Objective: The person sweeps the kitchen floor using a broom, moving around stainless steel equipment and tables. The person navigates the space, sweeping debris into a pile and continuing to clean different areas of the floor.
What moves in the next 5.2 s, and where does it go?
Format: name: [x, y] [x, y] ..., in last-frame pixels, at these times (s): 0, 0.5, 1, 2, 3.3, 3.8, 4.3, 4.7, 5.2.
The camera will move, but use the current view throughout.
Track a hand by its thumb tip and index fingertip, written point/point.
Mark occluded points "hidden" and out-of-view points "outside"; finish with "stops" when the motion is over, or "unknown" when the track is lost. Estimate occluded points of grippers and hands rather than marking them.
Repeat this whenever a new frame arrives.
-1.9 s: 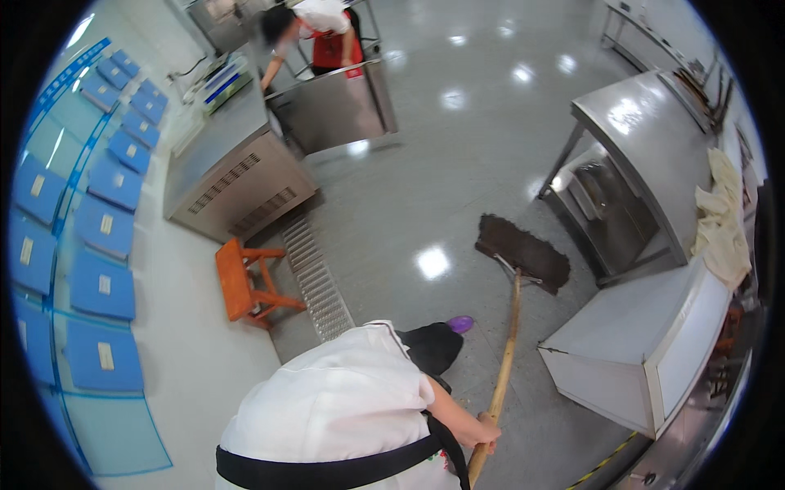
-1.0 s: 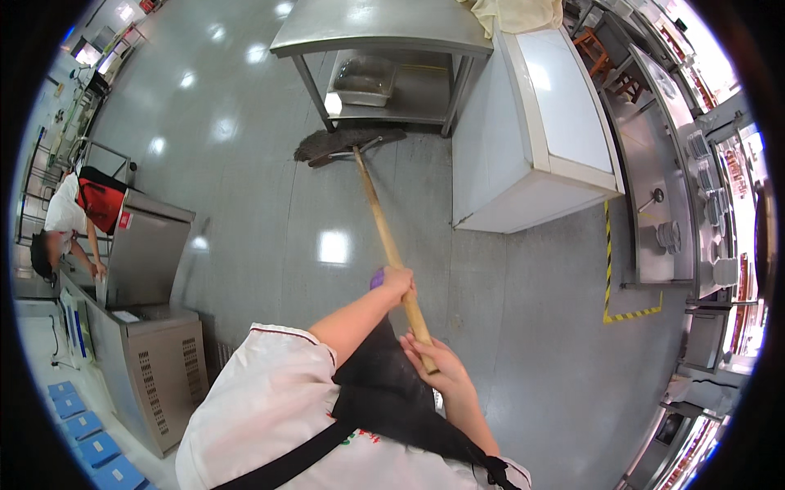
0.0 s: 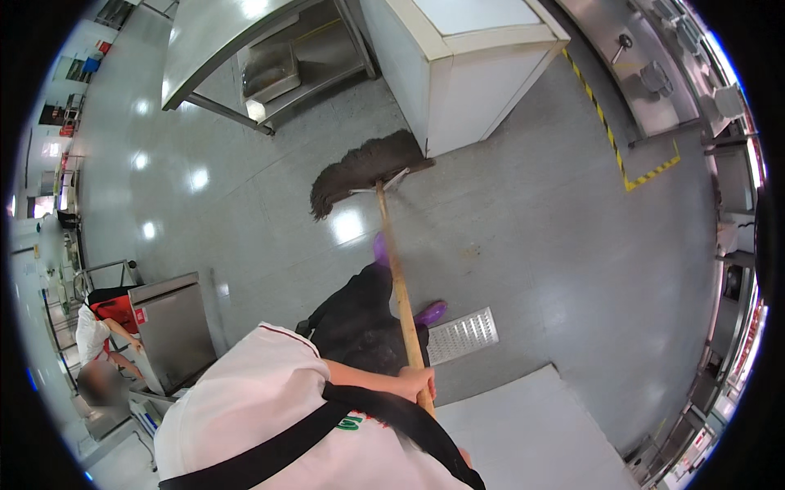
wooden-handled mop with dark head: [397, 269] [395, 286] [393, 297] [394, 267] [395, 246] [359, 168] [459, 327] [532, 363] [615, 323]
left hand: [436, 374]/[432, 378] [419, 333]/[416, 338] [415, 358]/[412, 362] [419, 318]/[414, 318] [427, 299]/[423, 299] [374, 204]/[376, 209] [472, 333]/[472, 334] [495, 308]/[494, 314] [556, 303]/[552, 293]
right hand: [432, 455]/[435, 436] [438, 486]/[448, 468] outside [443, 477]/[450, 471] [469, 452]/[470, 447] [416, 347]/[419, 318] [551, 478]/[561, 460] [626, 431]/[628, 434] [687, 365]/[691, 373]

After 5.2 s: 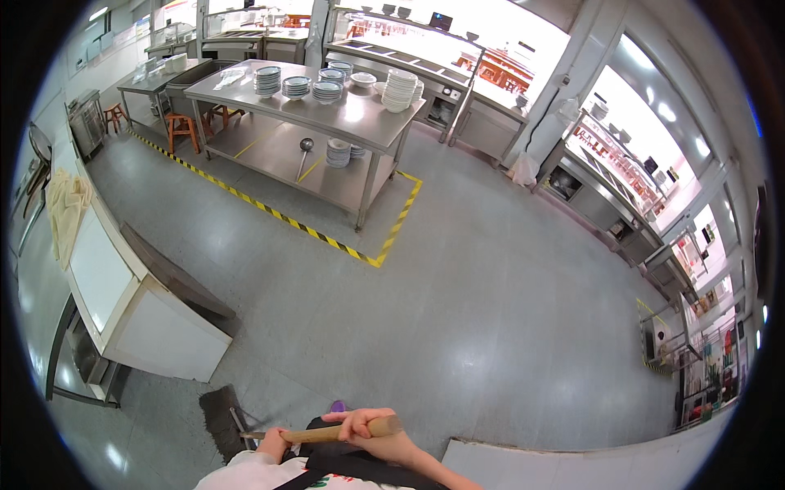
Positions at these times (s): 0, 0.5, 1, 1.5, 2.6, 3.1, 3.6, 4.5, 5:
wooden-handled mop with dark head: [297, 436] [337, 385] [345, 390] [361, 414] [400, 242] [418, 230] [404, 307] [441, 327] [507, 266]
left hand: [295, 439]/[289, 433] [327, 387]/[330, 389] [362, 377]/[364, 385] [342, 443]/[346, 441] [376, 274]/[378, 272] [427, 234]/[427, 235] [432, 281]/[437, 281] [428, 341]/[427, 342] [493, 262]/[494, 265]
right hand: [348, 435]/[369, 435] [443, 348]/[471, 345] [546, 245]/[549, 236] [412, 297]/[424, 280] [453, 162]/[462, 152] [519, 128]/[520, 125] unknown

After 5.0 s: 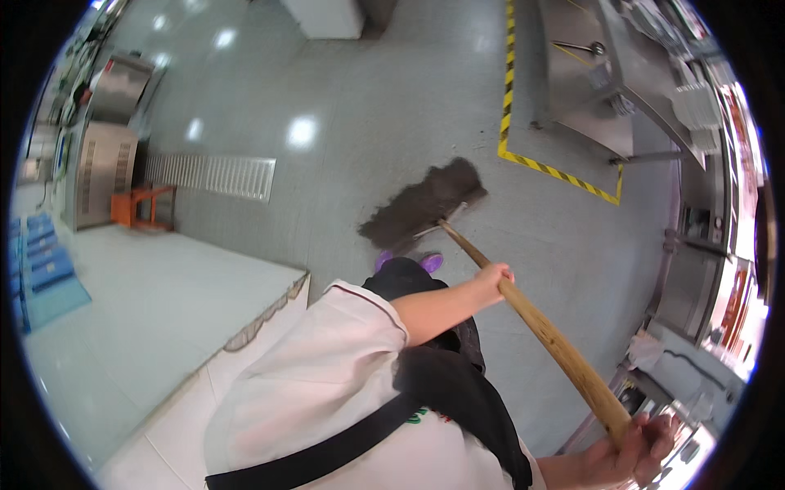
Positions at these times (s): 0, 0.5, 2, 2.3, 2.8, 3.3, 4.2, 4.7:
wooden-handled mop with dark head: [481, 260] [419, 281] [504, 324] [531, 294] [606, 201] [619, 247] [636, 299] [648, 294]
left hand: [509, 267]/[503, 269] [482, 303]/[478, 301] [462, 271]/[460, 277] [474, 252]/[469, 256] [539, 184]/[535, 185] [580, 263]/[580, 264] [583, 272]/[580, 276] [584, 264]/[583, 269]
right hand: [661, 443]/[657, 433] outside [612, 408]/[625, 418] [646, 360]/[658, 371] [708, 276]/[717, 295] [706, 373]/[695, 385] [715, 383]/[706, 387] [725, 366]/[721, 371]

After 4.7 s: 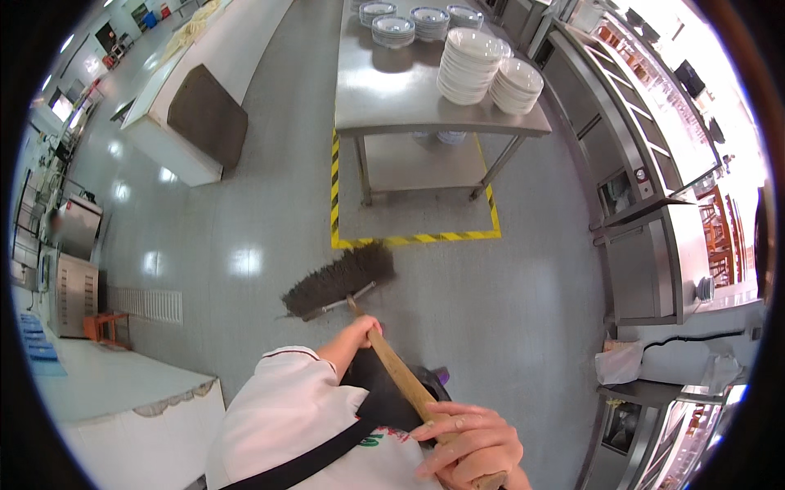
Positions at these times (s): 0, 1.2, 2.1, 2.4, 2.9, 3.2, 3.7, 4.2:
wooden-handled mop with dark head: [378, 343] [555, 341] [621, 277] [652, 240] [653, 238] [657, 235] [656, 200] [651, 216]
left hand: [378, 325]/[377, 331] [497, 330]/[499, 333] [567, 285]/[569, 285] [608, 250]/[610, 251] [606, 248]/[607, 248] [617, 246]/[617, 246] [613, 214]/[611, 213] [608, 215]/[606, 218]
right hand: [441, 474]/[472, 475] [666, 363]/[678, 367] [690, 257]/[697, 260] [706, 222]/[714, 225] [703, 221]/[709, 225] [703, 218]/[708, 222] [709, 200]/[713, 199] [704, 236]/[706, 235]

